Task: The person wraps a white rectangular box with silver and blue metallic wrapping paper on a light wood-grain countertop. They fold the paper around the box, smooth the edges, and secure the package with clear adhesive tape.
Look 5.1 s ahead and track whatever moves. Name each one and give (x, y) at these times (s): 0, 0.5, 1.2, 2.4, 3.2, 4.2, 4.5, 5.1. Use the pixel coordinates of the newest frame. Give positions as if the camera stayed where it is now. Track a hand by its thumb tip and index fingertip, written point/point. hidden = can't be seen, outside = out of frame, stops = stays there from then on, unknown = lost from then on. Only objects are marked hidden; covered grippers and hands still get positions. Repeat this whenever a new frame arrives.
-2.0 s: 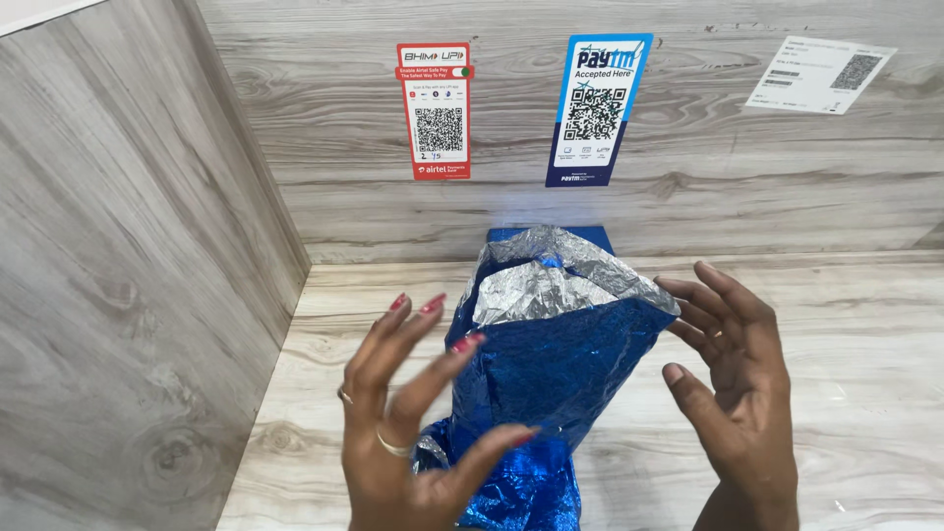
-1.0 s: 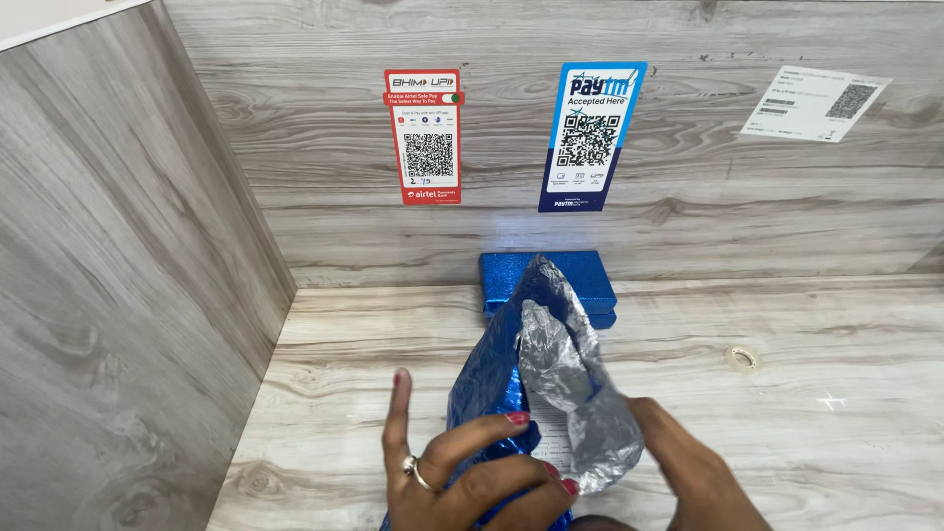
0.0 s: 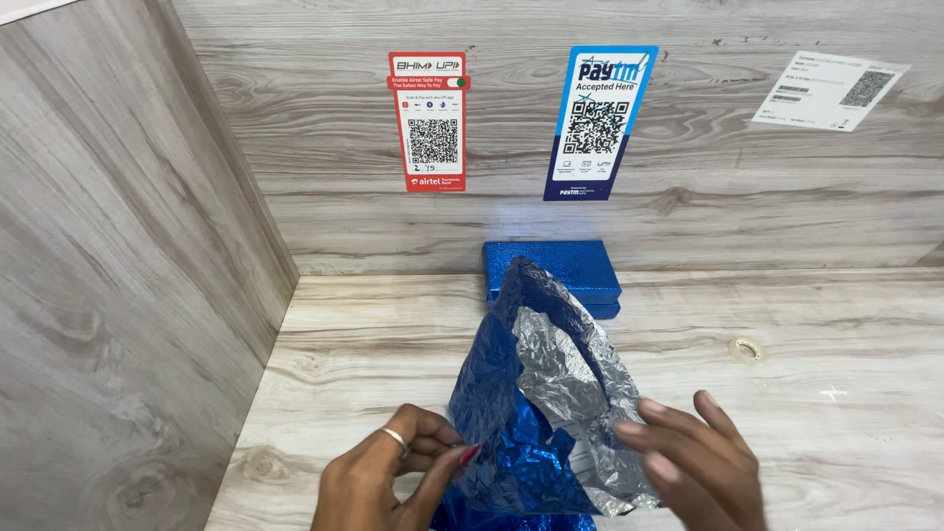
box in loose blue and silver foil wrapping paper: (531, 420) (537, 417) (547, 415) (521, 429) (513, 437) (524, 426) (525, 421) (510, 431)
left hand: (457, 452)/(449, 431) (501, 458)/(504, 425) (517, 459)/(515, 345) (512, 410)/(466, 296) (501, 363)/(497, 333) (490, 405)/(493, 352) (503, 416)/(504, 364) (478, 402)/(526, 402)
right hand: (634, 442)/(615, 421) (576, 430)/(615, 368) (621, 439)/(612, 412) (519, 510)/(552, 414) (501, 416)/(527, 421) (538, 459)/(584, 357) (525, 451)/(554, 353) (556, 484)/(610, 436)

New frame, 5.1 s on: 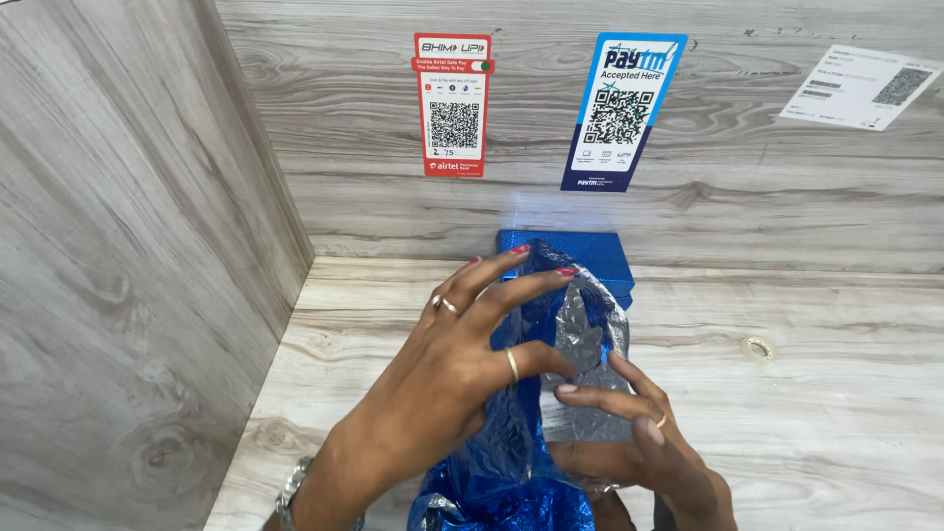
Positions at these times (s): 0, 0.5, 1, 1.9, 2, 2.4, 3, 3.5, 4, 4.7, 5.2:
box in loose blue and silver foil wrapping paper: (528, 401) (554, 417) (545, 471) (549, 418) (549, 418) (548, 395) (545, 403) (532, 405) (533, 403) (514, 406) (523, 410)
left hand: (500, 370)/(549, 371) (448, 294)/(466, 309) (661, 460)/(605, 402) (493, 495)/(453, 405) (503, 496)/(462, 403) (520, 463)/(476, 377) (510, 415)/(526, 382) (529, 391)/(520, 371) (546, 389)/(535, 349) (516, 351)/(497, 286) (532, 348)/(533, 321)
right hand: (568, 458)/(628, 410) (755, 385)/(797, 349) (604, 354)/(620, 325) (641, 467)/(647, 404) (615, 476)/(626, 399) (581, 469)/(589, 388) (579, 436)/(561, 375) (526, 417)/(545, 386) (544, 403)/(550, 387) (537, 405)/(535, 381) (546, 406)/(545, 381)

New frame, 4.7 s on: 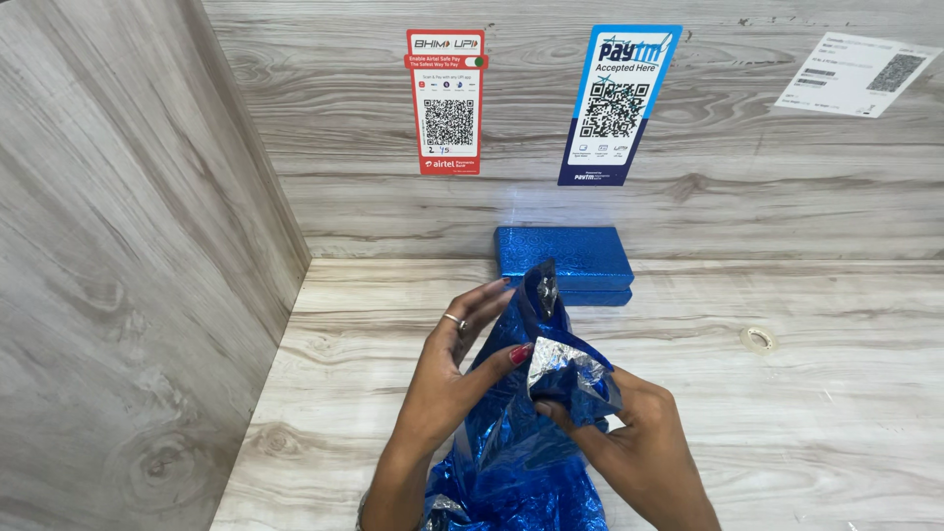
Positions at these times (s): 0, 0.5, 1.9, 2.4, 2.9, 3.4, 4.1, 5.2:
box in loose blue and silver foil wrapping paper: (524, 413) (534, 417) (547, 433) (563, 439) (567, 420) (562, 421) (567, 428) (545, 448)
left hand: (524, 355)/(502, 288) (541, 351)/(540, 322) (559, 494)/(548, 336) (575, 418)/(579, 388) (555, 375)/(561, 364) (545, 370)/(555, 351) (560, 392)/(575, 368) (542, 417)/(519, 340)
right hand: (547, 411)/(545, 385) (556, 411)/(555, 385) (588, 407)/(600, 378) (606, 402)/(618, 369) (662, 407)/(709, 314) (574, 397)/(575, 370) (552, 419)/(560, 386) (539, 404)/(542, 370)

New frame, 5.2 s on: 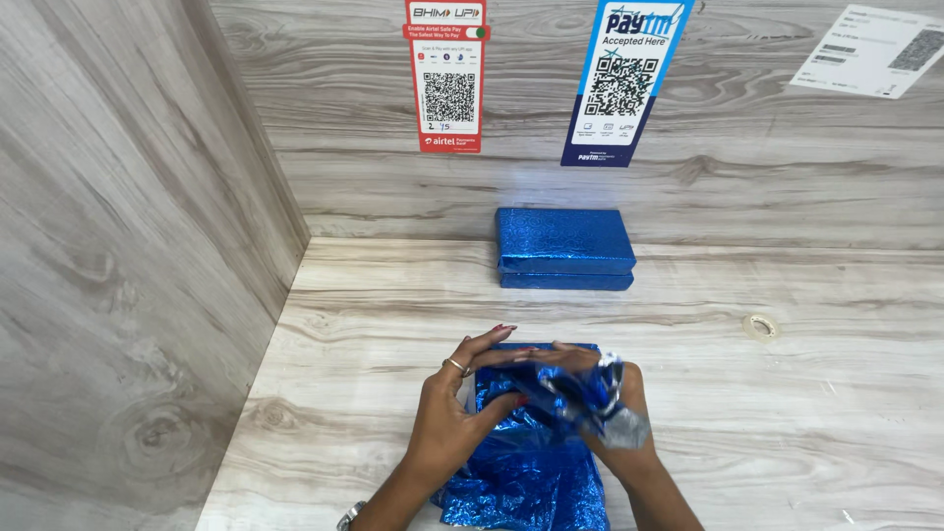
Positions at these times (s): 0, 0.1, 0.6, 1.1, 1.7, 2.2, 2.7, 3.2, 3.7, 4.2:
box in loose blue and silver foil wrapping paper: (534, 435) (533, 434) (529, 429) (524, 412) (540, 420) (531, 423) stops
left hand: (532, 404)/(509, 326) (516, 407)/(504, 332) (489, 401)/(502, 339) (497, 456)/(501, 355) (512, 481)/(539, 383) (518, 460)/(469, 406) (524, 464)/(501, 425) (512, 467)/(495, 439) (510, 465)/(503, 436) (515, 476)/(498, 444)
right hand: (529, 391)/(533, 356) (527, 424)/(530, 383) (538, 446)/(523, 426) (538, 464)/(520, 429) (527, 443)/(521, 432) (533, 446)/(526, 433) (542, 446)/(542, 429) (532, 460)/(524, 451) (534, 459)/(523, 456) (533, 477)/(527, 468)

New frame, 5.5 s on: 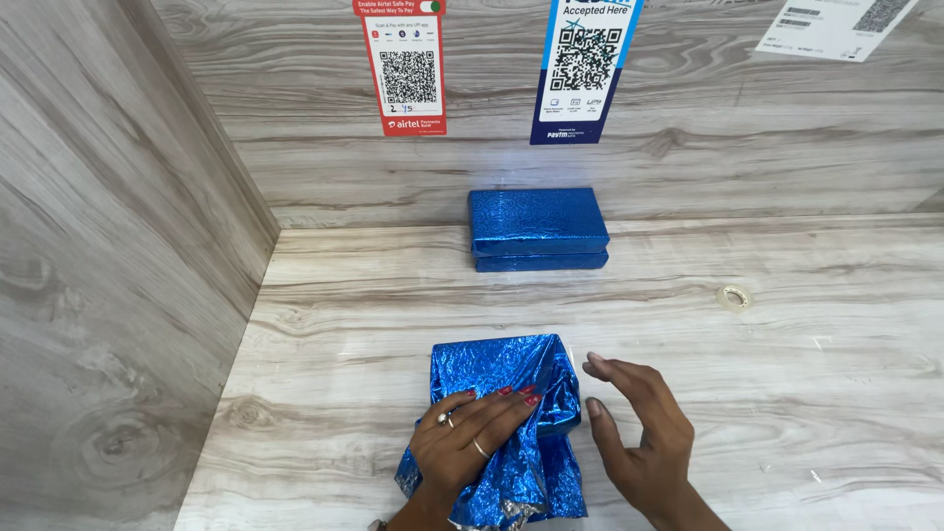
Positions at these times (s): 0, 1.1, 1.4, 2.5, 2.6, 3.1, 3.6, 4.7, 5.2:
left hand: (522, 413)/(527, 402) (542, 445)/(554, 438) (541, 456)/(556, 448) (549, 482)/(564, 472) (543, 489)/(562, 473) (531, 453)/(541, 448) (535, 457)/(552, 460) (510, 489)/(523, 476) (504, 506)/(516, 492)
right hand: (591, 408)/(597, 370) (569, 430)/(558, 414) (567, 424)/(595, 375) (567, 429)/(583, 399) (564, 428)/(573, 412) (565, 426)/(572, 419) (565, 436)/(578, 431) (580, 454)/(561, 443) (532, 466)/(570, 415)

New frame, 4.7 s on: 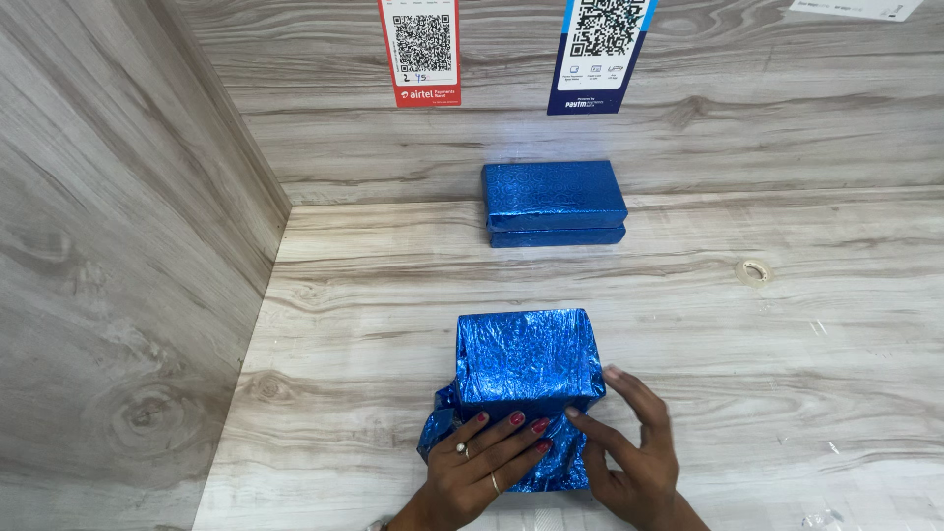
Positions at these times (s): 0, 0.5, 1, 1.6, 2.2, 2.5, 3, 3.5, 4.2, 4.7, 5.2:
left hand: (529, 462)/(542, 450) (523, 479)/(535, 466) (495, 459)/(474, 432) (510, 451)/(490, 435) (541, 470)/(536, 444) (539, 451)/(543, 439) (521, 451)/(534, 441) (532, 458)/(540, 447) (512, 474)/(494, 412) (529, 427)/(517, 372) (503, 400)/(508, 382)
right hand: (599, 429)/(581, 417) (549, 440)/(587, 391) (554, 442)/(536, 430) (557, 444)/(550, 446) (557, 455)/(588, 368) (556, 454)/(595, 360) (565, 484)/(579, 395) (557, 481)/(551, 385) (557, 418)/(565, 395) (559, 407)/(569, 384) (557, 408)/(566, 371)

